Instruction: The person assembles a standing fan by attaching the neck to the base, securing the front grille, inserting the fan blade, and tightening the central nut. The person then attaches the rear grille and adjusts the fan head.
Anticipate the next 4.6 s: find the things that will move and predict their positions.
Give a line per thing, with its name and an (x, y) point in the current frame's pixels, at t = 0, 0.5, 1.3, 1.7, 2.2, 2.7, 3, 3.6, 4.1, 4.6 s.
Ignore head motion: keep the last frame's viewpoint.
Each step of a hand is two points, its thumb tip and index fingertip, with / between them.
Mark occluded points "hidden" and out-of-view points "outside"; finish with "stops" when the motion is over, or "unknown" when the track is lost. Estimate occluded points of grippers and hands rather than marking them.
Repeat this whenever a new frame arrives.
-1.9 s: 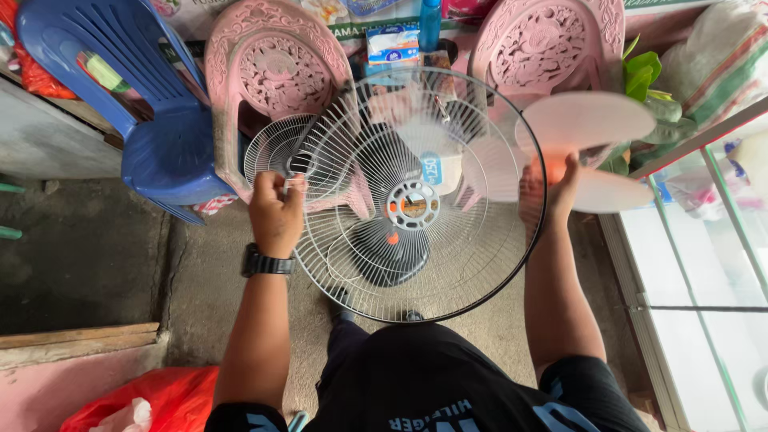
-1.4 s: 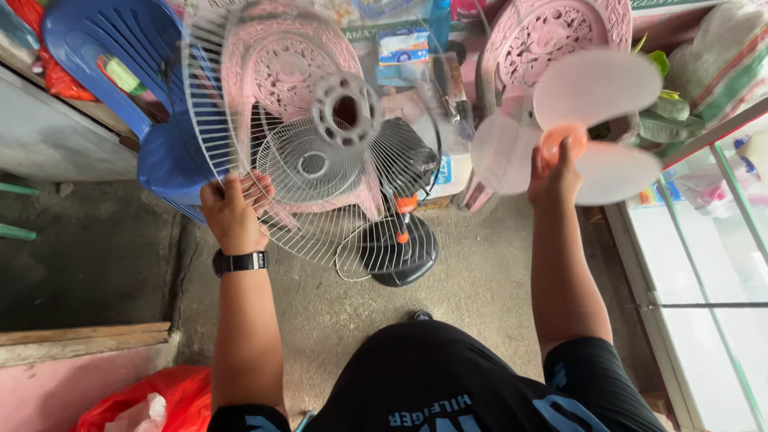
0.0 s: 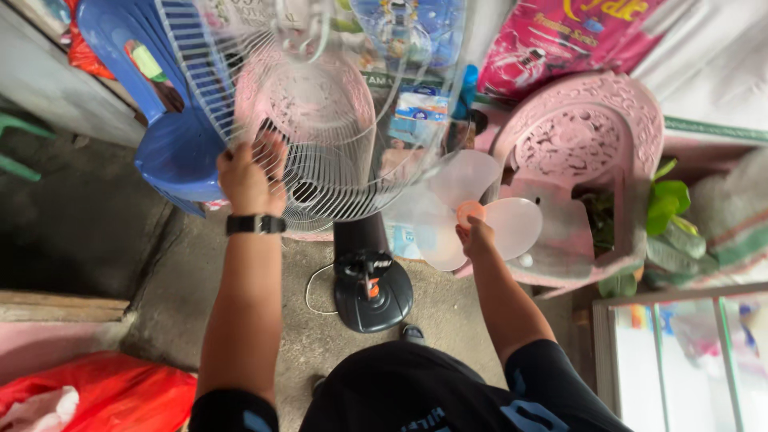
large white wire fan grille: (310, 60) (219, 78) (227, 103) (253, 102) (169, 105) (174, 119) (192, 89) (203, 46) (182, 38) (172, 62)
thin black rim ring: hidden (229, 155) (214, 172) (235, 180) (183, 215) (199, 283) (191, 220) (202, 140) (222, 174) (235, 195)
translucent fan blade with orange hub: (470, 215) (436, 196) (424, 185) (436, 177) stops
left hand: (245, 140)/(248, 136) (205, 193)/(217, 190) (198, 215)/(201, 219) (170, 207)/(171, 210) (66, 200)/(75, 205) (70, 220)/(80, 226) (108, 195)/(114, 196) (66, 136)/(69, 129) (146, 161)/(152, 162) (163, 167)/(172, 175)
right hand: (468, 211)/(468, 215) (433, 192)/(436, 198) (435, 158)/(434, 163) (410, 124)/(394, 109) (284, 185)/(289, 145) (258, 193)/(266, 170) (261, 164)/(270, 144) (254, 110)/(269, 95) (213, 95)/(232, 83) (191, 110)/(212, 101)

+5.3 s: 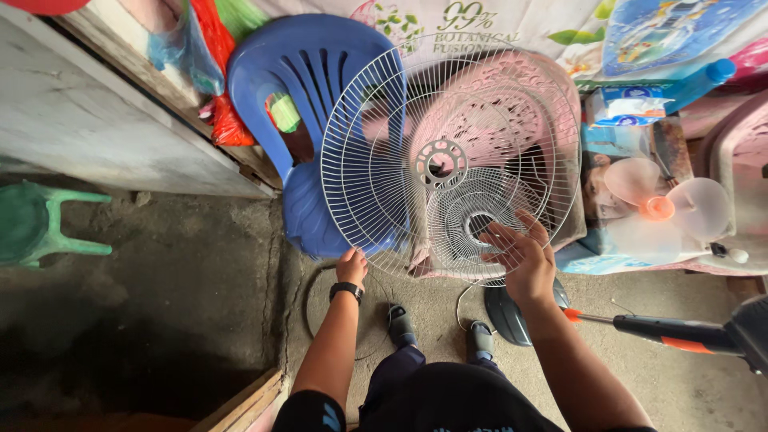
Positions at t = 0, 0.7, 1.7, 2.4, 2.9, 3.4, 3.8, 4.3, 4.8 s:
large white wire fan grille: (444, 163) (580, 200) (732, 365) outside outside outside outside outside outside
left hand: (362, 244)/(361, 242) (422, 266)/(460, 243) (551, 421)/(551, 389) outside outside outside outside outside/(761, 410) (757, 412)/(745, 392)
right hand: (522, 237)/(519, 212) (661, 297)/(651, 257) outside outside outside outside/(757, 381) (744, 358)/(726, 362) (744, 349)/(726, 352) (750, 340)/(733, 344)

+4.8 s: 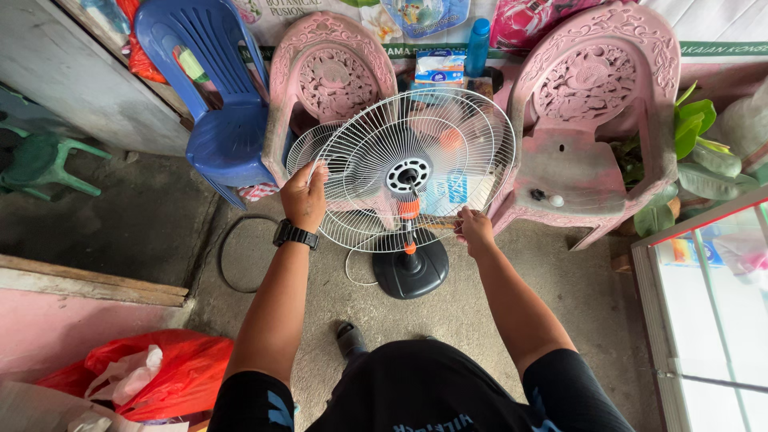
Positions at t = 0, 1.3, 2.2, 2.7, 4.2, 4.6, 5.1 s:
left hand: (321, 168)/(322, 159) (331, 155)/(330, 145) (357, 202)/(338, 183) (419, 269)/(422, 259) (537, 236)/(532, 230) (529, 233)/(525, 227) (518, 242)/(512, 237)
right hand: (464, 208)/(458, 216) (466, 207)/(458, 217) (471, 211)/(469, 218) (485, 224)/(483, 233) (502, 166)/(502, 174) (481, 154)/(488, 157) (467, 164)/(471, 154)

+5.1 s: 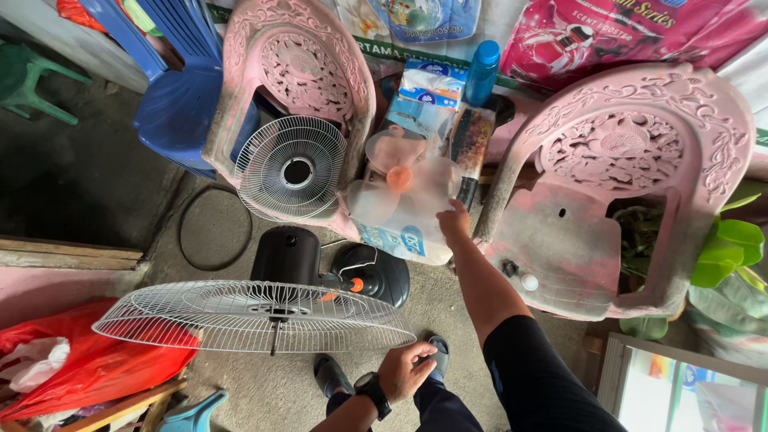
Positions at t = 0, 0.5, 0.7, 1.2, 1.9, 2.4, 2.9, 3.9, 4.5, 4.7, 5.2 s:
large white wire fan grille: (264, 316) (264, 316) (264, 316) (268, 319) (261, 355) (249, 327) stops
left hand: (434, 363)/(433, 350) (431, 361)/(431, 348) (430, 361)/(431, 349) (431, 352)/(422, 325) (434, 377)/(424, 353) (313, 378)/(321, 381) (289, 306)/(292, 294) (315, 286)/(300, 285) (306, 285)/(299, 287) (310, 288)/(301, 291) (342, 343)/(334, 347)
right hand: (438, 214)/(450, 199) (451, 222)/(454, 203) (450, 221)/(456, 200) (444, 211)/(462, 190) (436, 222)/(442, 196) (442, 239)/(452, 217) (448, 297)/(461, 286) (424, 319)/(433, 309) (425, 327)/(433, 316) (422, 331)/(430, 320) (441, 350)/(450, 340)

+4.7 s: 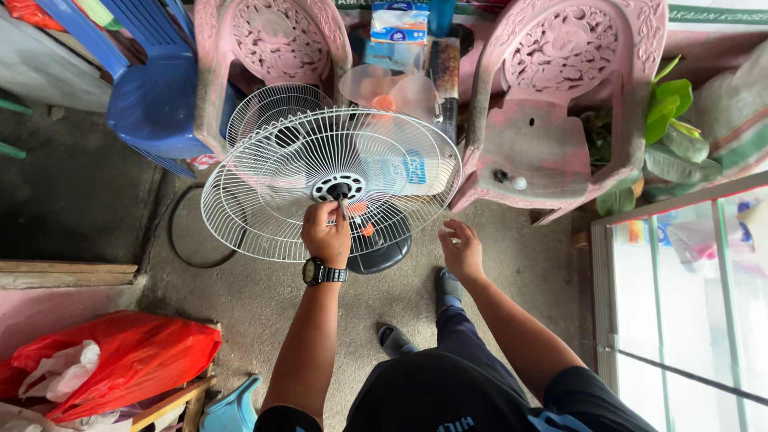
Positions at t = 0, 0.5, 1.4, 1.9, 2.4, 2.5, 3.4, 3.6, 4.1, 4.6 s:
black plastic lock nut: (500, 175) (500, 175) (500, 175) (500, 175) (499, 178) (501, 179) (534, 140) (529, 169) (380, 369) (337, 336)
left hand: (343, 202)/(336, 205) (379, 253)/(371, 260) (500, 221)/(493, 203) (488, 205)/(478, 195) (485, 211)/(474, 203) (485, 212)/(475, 204) (503, 222)/(495, 210) (502, 243)/(491, 226) (383, 337)/(384, 308) (358, 315)/(344, 275)
right hand: (442, 232)/(446, 223) (461, 245)/(466, 237) (493, 204)/(501, 195) (483, 203)/(488, 186) (485, 205)/(483, 191) (487, 205)/(482, 194) (527, 158)/(517, 147) (523, 183)/(518, 169) (390, 359)/(387, 332) (358, 335)/(346, 300)

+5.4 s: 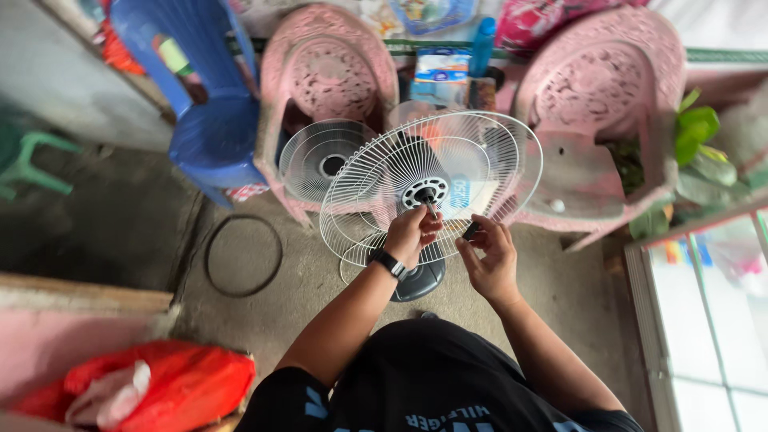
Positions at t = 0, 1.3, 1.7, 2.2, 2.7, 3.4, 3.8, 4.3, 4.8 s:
black plastic lock nut: (472, 232) (431, 222) (418, 204) (418, 195) (419, 196) (416, 199) (424, 195) hidden hidden
left hand: (422, 206)/(432, 213) (383, 170)/(378, 148) (399, 150)/(409, 110) (386, 138)/(408, 110) (387, 140)/(407, 109) (389, 145)/(408, 113) (411, 164)/(415, 127) (419, 185)/(428, 160) (419, 186)/(427, 165)
right hand: (459, 240)/(473, 216) (421, 229)/(440, 210) (410, 217)/(428, 195) (408, 208)/(433, 184) (404, 205)/(433, 189) (401, 212)/(430, 188) (415, 204)/(436, 190) (413, 204)/(428, 184) (409, 206)/(427, 184)

